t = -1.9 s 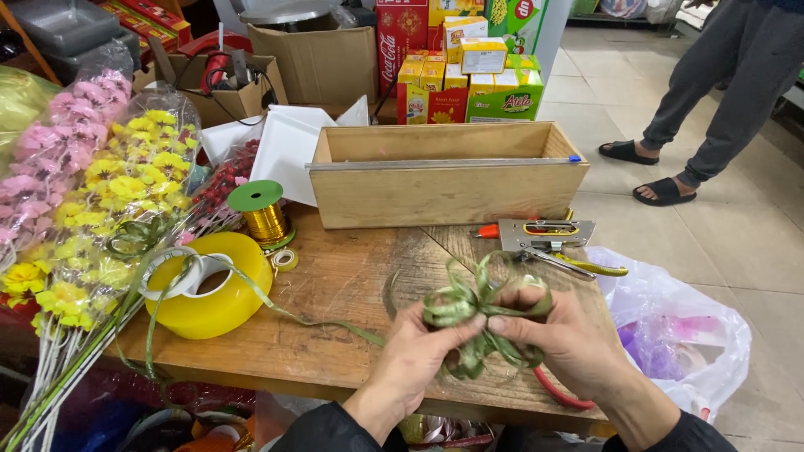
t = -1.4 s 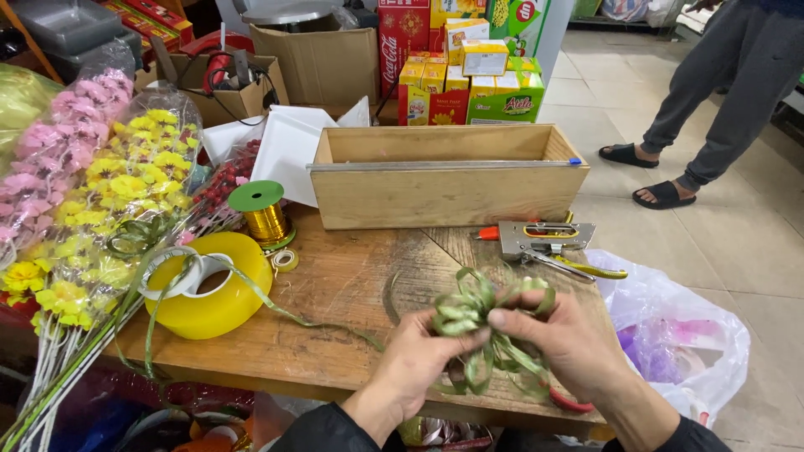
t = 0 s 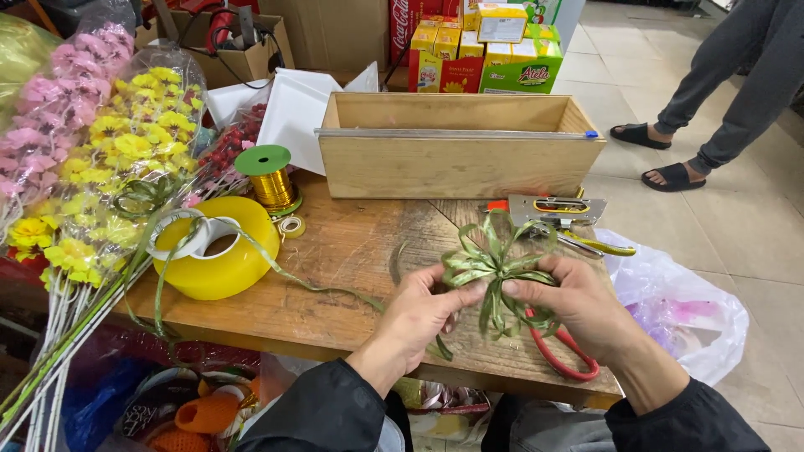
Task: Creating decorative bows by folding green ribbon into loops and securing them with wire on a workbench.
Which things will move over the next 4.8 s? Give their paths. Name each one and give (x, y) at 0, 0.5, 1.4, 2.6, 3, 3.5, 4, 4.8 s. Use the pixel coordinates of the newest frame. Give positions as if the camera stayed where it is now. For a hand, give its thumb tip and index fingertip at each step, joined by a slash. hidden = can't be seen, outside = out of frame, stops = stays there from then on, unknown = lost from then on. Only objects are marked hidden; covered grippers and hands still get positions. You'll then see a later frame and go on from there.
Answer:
finished green ribbon bow: (498, 272) (508, 264) (428, 266) (428, 266) (428, 266) (428, 266) (428, 266) hidden
red-handled scissors: (557, 343) (557, 343) (557, 343) (504, 321) (500, 309) (503, 306) (531, 290) (562, 313)
long green ribbon strand: (305, 285) (305, 285) (415, 295) (415, 238) (419, 231) (426, 236) (423, 239) (468, 270)
left hand: (491, 287)/(477, 280) (476, 276)/(472, 276) (421, 277)/(426, 250) (422, 264)/(418, 207) (428, 256)/(419, 208) (436, 256)/(426, 210) (433, 258)/(418, 212) (478, 288)/(472, 225)
right hand: (499, 288)/(504, 279) (509, 274)/(510, 271) (549, 278)/(552, 270) (515, 316)/(480, 328) (512, 311)/(475, 306) (514, 301)/(475, 316) (518, 301)/(543, 288) (475, 294)/(473, 267)

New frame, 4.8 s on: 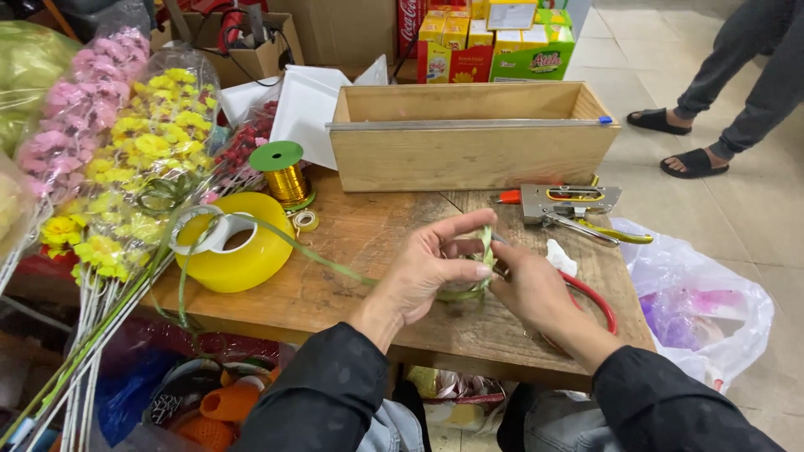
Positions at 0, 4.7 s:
left hand: (494, 275)/(487, 213) outside

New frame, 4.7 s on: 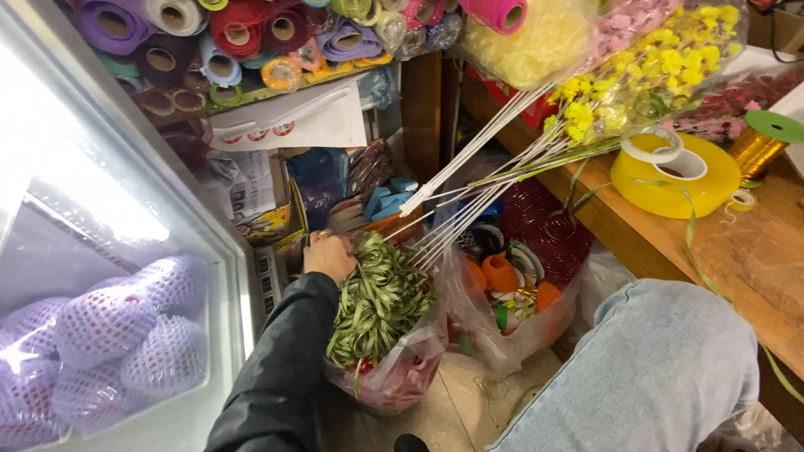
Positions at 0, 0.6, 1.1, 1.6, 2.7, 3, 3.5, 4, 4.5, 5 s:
long green ribbon strand: hidden hidden (774, 383) outside outside outside outside outside outside outside
left hand: (349, 257)/(347, 254) (347, 254)/(348, 253) (370, 274)/(368, 249) (750, 308)/(764, 298) outside outside outside outside outside outside

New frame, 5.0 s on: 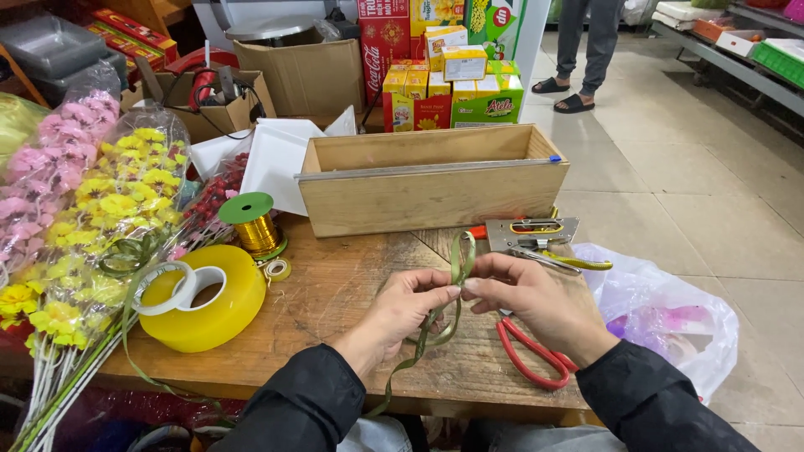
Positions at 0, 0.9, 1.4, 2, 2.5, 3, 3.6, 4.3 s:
long green ribbon strand: (457, 284) (432, 300) (437, 318) (429, 296) (439, 295) (450, 292) (457, 290) (498, 249)
left hand: (459, 292)/(459, 284) (438, 278)/(434, 267) (444, 277)/(441, 269) (429, 274)/(433, 259) (442, 290)/(444, 264) (452, 292)/(453, 255) (461, 296)/(460, 250) (459, 349)/(458, 337)
right hand: (468, 284)/(460, 270) (330, 253)/(333, 226) unknown

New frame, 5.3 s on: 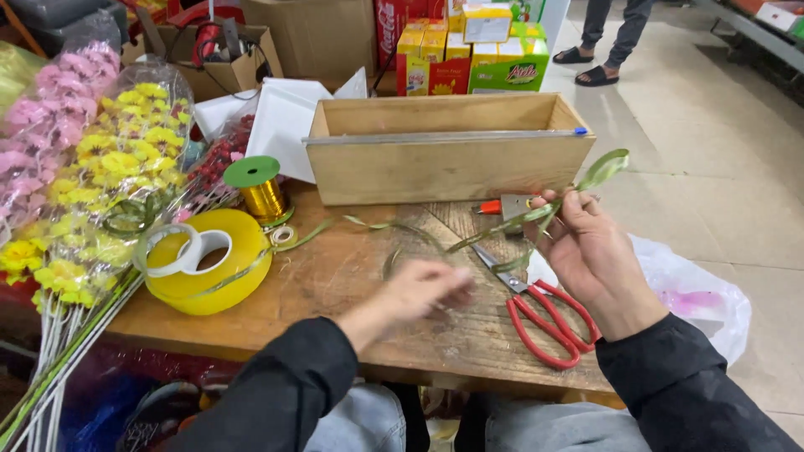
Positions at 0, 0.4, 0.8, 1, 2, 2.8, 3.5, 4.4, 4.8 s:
long green ribbon strand: (546, 211) (526, 216) (480, 249) (473, 245) (475, 255) (476, 261) (515, 254) (476, 263) (476, 263)
left hand: (469, 268)/(468, 285) (424, 222)/(461, 233) (425, 221)/(429, 211) (444, 242)/(425, 223) (459, 265)/(461, 226) (449, 279)/(461, 235) (444, 277)/(456, 265) (453, 275)/(462, 231) (458, 275)/(467, 229)
right hand: (571, 192)/(569, 194) (540, 197)/(535, 197) (482, 237)/(475, 236) (472, 251)/(465, 247) (471, 253)/(464, 249) (463, 277)/(459, 263) (517, 263)/(508, 255) (469, 266)/(459, 256) (466, 264)/(459, 254)

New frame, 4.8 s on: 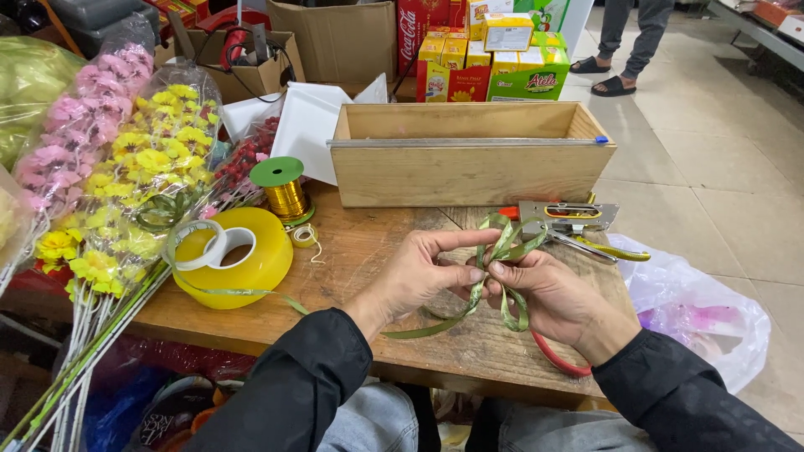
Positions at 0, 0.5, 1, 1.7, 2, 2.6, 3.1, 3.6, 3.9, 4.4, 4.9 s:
long green ribbon strand: (500, 266) (501, 262) (551, 226) (550, 222) (517, 250) (509, 261) (504, 259) (506, 256) (515, 266) (495, 272) (530, 250)
left hand: (484, 277)/(493, 232) (483, 274)/(494, 228) (497, 299)/(505, 293) (411, 202)/(421, 197) (452, 233)/(459, 220) (476, 265)/(477, 237) (487, 269)/(488, 233) (478, 274)/(485, 235) (459, 251)/(466, 228) (472, 284)/(487, 252) (463, 276)/(476, 250)
right hand: (489, 268)/(482, 257) (486, 266)/(480, 240) (542, 217)/(543, 205) (556, 209)/(561, 198) (513, 241)/(514, 231) (497, 260)/(493, 250) (489, 257)/(479, 247) (493, 271)/(488, 241) (542, 247)/(522, 254) (533, 252)/(507, 260) (529, 266)/(523, 251)

